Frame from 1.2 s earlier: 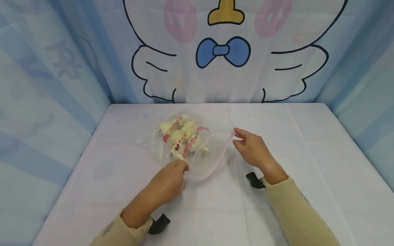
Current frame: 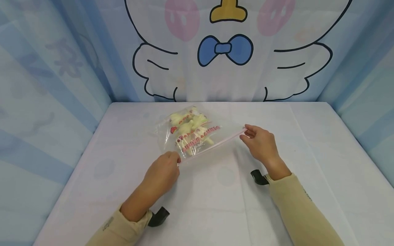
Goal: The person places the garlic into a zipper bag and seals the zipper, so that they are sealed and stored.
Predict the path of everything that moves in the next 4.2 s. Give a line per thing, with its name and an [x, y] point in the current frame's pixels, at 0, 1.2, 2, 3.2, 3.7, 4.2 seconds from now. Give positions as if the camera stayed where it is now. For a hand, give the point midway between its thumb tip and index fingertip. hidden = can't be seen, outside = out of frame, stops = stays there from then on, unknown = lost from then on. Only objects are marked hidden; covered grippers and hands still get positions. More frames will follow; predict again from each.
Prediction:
left hand: [177, 165] [184, 162] [186, 157] [188, 156] stops
right hand: [244, 130] [250, 129] [225, 141] [192, 155] [196, 153] [202, 152]

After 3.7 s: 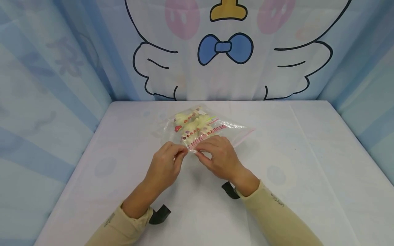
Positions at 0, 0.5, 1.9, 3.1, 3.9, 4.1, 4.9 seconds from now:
left hand: [188, 152] [187, 152] [184, 156] [179, 154] [178, 153] [177, 153] [175, 152]
right hand: [196, 151] [202, 150] [219, 149] [236, 147] [244, 144] [246, 143] [253, 143]

